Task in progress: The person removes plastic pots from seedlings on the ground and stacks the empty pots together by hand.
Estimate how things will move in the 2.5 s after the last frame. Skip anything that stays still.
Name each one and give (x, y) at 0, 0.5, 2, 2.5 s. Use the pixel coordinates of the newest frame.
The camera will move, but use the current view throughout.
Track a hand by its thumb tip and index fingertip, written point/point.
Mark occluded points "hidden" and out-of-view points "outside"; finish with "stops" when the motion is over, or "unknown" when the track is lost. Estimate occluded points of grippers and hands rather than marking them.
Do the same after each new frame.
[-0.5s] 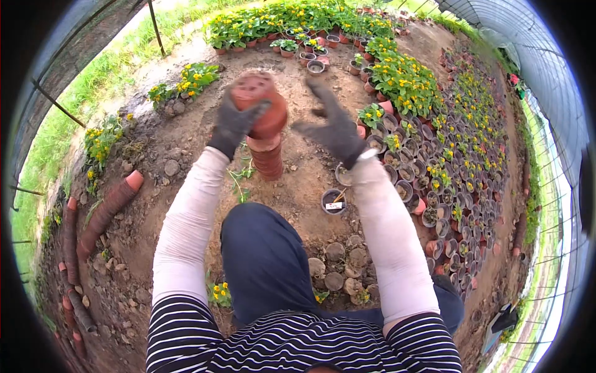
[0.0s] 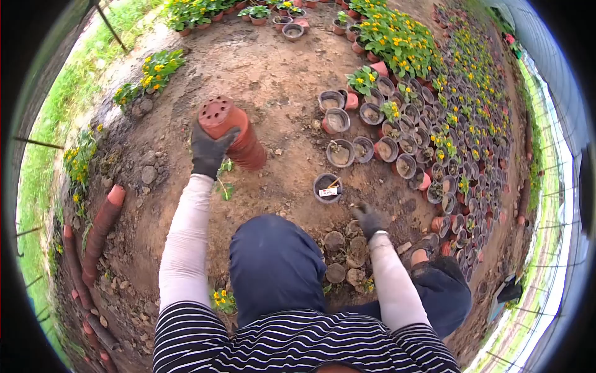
dark pot with white label and orange stick: (327, 187) (327, 185) (339, 77) (339, 77)
red plastic pot with soil: (362, 150) (362, 150) (362, 153) (372, 166)
left hand: (237, 131)/(206, 110) (233, 262)/(233, 259) (323, 282)/(320, 283) (340, 282)/(337, 284)
right hand: (355, 209)/(359, 200) (335, 193)/(331, 190) (368, 144)/(364, 141) (373, 169)/(369, 156)

